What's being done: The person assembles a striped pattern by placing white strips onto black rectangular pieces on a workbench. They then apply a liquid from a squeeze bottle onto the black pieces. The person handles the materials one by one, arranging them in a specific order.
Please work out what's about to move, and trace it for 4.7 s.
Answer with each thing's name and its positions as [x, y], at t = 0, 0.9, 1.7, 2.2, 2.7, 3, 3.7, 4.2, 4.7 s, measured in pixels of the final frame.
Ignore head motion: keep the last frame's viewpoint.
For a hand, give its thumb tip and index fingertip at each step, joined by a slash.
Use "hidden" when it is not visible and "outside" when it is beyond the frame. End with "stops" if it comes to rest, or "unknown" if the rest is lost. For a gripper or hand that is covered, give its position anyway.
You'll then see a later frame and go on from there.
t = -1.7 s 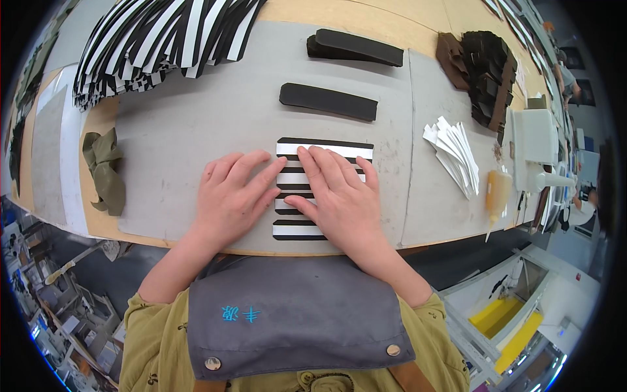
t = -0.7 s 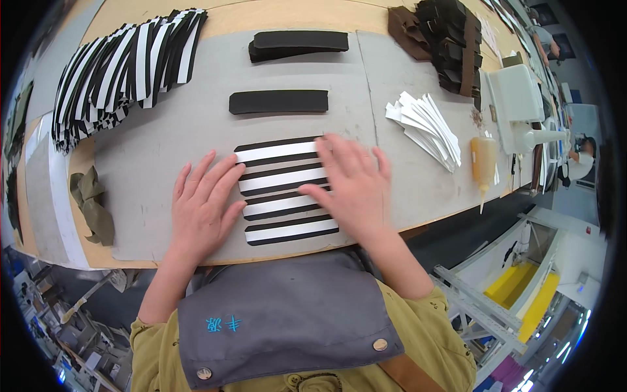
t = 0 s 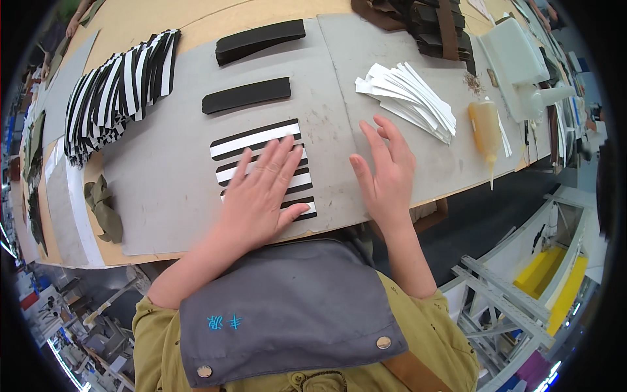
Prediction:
black strip with white stripe: [253, 166] [253, 166] [268, 159] hidden hidden hidden hidden hidden hidden
black strip with white stripe: [292, 210] [270, 209] [260, 149] [257, 124] [232, 99] [136, 62] hidden hidden hidden
left hand: [301, 204]/[291, 144] [267, 222]/[266, 208] [254, 174]/[248, 152] [249, 149]/[245, 130] [221, 120]/[215, 94] [139, 76]/[127, 65] [135, 83]/[114, 64] [160, 106]/[149, 63] [207, 109]/[204, 71]

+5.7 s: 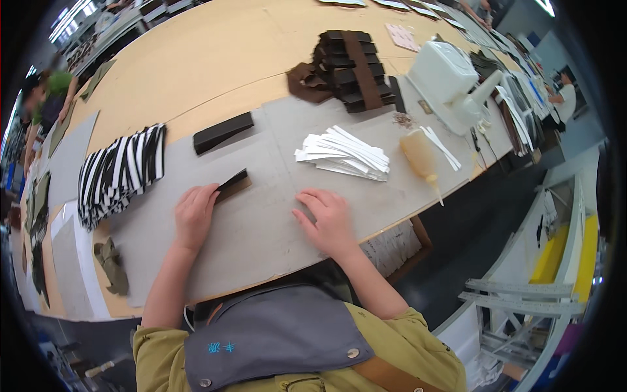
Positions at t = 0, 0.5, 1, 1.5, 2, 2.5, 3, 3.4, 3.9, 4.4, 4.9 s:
black rectangular strip: [225, 183] [231, 205] [239, 216] [247, 211] [254, 215] [247, 221] [245, 243] [244, 254] [243, 256] [248, 255] [238, 265]
black rectangular strip: hidden hidden hidden hidden hidden hidden [228, 223] [227, 220] [229, 226] [228, 221] [239, 242]
left hand: [214, 194]/[214, 187] [221, 214]/[223, 207] [231, 222]/[231, 219] [237, 217]/[233, 221] [247, 219]/[242, 214] [241, 221]/[238, 215] [227, 244]/[230, 235] [230, 259]/[232, 250] [217, 252]/[215, 243] [255, 275]/[248, 252] [217, 243]/[208, 226]
right hand: [296, 214]/[301, 199] [299, 213]/[301, 198] [308, 207]/[309, 194] [292, 207]/[285, 189] [276, 204]/[268, 200] [263, 214]/[261, 210] [259, 206]/[262, 199] [253, 219]/[250, 207] [264, 217]/[256, 213] [262, 213]/[255, 210] [267, 229]/[260, 215]

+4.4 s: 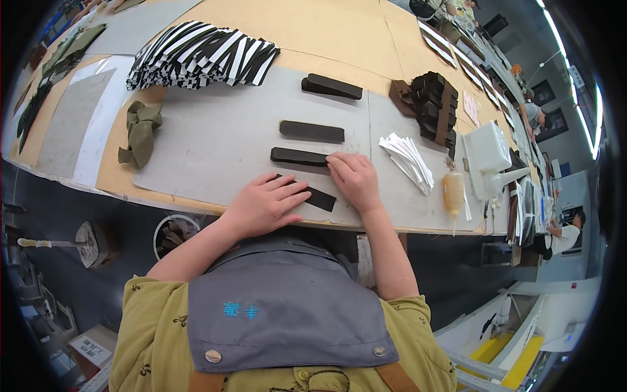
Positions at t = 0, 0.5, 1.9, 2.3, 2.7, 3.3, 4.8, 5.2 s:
stack of black strips: [312, 131] [312, 131] [315, 122] stops
black rectangular strip: [304, 157] [307, 179] stops
black rectangular strip: hidden [305, 159] [307, 157] [306, 152] [311, 146] stops
black rectangular strip: hidden hidden hidden hidden [308, 161] [306, 162] [304, 160] [352, 135]
left hand: [298, 216]/[307, 192] [281, 169]/[286, 150] [288, 151]/[289, 147] [288, 146]/[286, 142] [280, 158]/[278, 144] [282, 162]/[281, 156] [286, 164]/[279, 160] [289, 149]/[287, 138]
right hand: [332, 167]/[331, 161] [333, 181]/[335, 167] [330, 135]/[335, 120] [318, 151]/[324, 149] [324, 148]/[331, 142] [323, 167]/[325, 161] [317, 162]/[322, 162] [354, 144]/[355, 140]

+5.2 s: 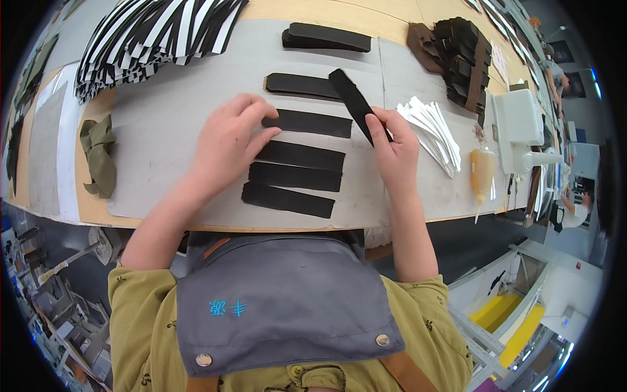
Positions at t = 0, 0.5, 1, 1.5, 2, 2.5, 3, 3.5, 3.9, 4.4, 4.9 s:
glue squeeze bottle: [482, 172] [482, 172] [482, 172] [482, 172] [482, 172] [482, 172] [479, 171] [484, 169] [492, 210] [410, 252] [393, 260]
black rectangular strip: [359, 107] [366, 107] [311, 112] [300, 108] [305, 110] [310, 111] [304, 108] stops
left hand: [274, 133]/[269, 120] [277, 124]/[274, 117] [275, 125]/[274, 118] [266, 90]/[275, 70] [273, 99]/[288, 75] [279, 155]/[296, 110] [296, 181]/[312, 131] [303, 169]/[316, 123] [292, 247]/[311, 202] [298, 240]/[314, 200] [257, 233]/[265, 204]
right hand: [363, 119]/[363, 112] [369, 120]/[371, 115] [324, 117]/[321, 109] [311, 113]/[319, 100] [337, 101]/[339, 77] [335, 153]/[337, 118] [467, 159]/[487, 150] [473, 158]/[487, 169] [505, 223]/[496, 192] [404, 280]/[419, 219] [373, 281]/[398, 218]

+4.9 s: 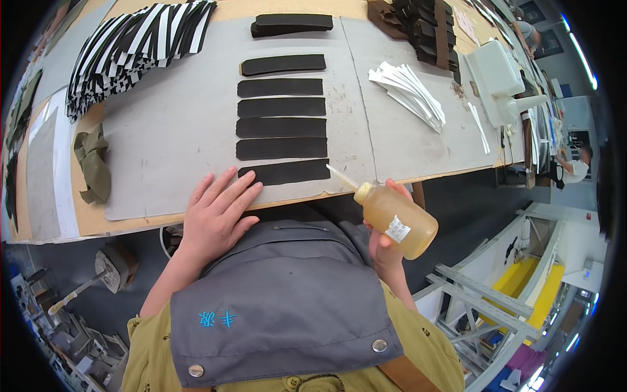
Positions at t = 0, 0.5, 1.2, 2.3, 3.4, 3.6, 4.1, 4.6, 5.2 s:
glue squeeze bottle: [397, 220] [407, 216] [385, 228] [350, 231] [386, 231] [388, 231] [351, 232] [309, 228] [406, 193]
left hand: [254, 217]/[257, 185] [232, 207]/[236, 183] [236, 208]/[241, 187] [240, 210]/[244, 188] [236, 209]/[241, 191] [235, 209]/[241, 190] [240, 209]/[242, 191] [243, 212]/[244, 192] [236, 191]/[237, 157]
right hand: [380, 244]/[395, 181] [401, 257]/[417, 182] [349, 251]/[389, 192] [316, 262]/[349, 196] [351, 258]/[390, 196] [351, 256]/[392, 197] [319, 260]/[349, 197] [298, 269]/[306, 190] [406, 216]/[407, 163]

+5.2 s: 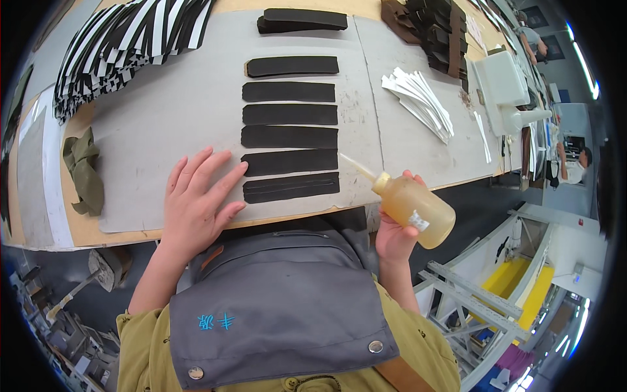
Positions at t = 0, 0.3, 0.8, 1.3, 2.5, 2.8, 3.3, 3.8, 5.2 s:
glue squeeze bottle: [415, 210] [400, 220] [375, 224] [319, 231] [358, 228] [324, 227] [425, 182] [402, 200] [352, 208]
left hand: [239, 202]/[240, 165] [237, 202]/[238, 170] [233, 200]/[238, 173] [238, 202]/[242, 177] [235, 201]/[242, 180] [238, 205]/[243, 181] [231, 176]/[243, 139] [232, 177]/[240, 149] [233, 177]/[242, 154]
right hand: [414, 232]/[413, 174] [370, 243]/[406, 182] [332, 250]/[376, 183] [288, 261]/[304, 189] [317, 256]/[352, 186] [295, 266]/[311, 185] [437, 204]/[417, 151] [372, 223]/[407, 164] [311, 241]/[348, 166]

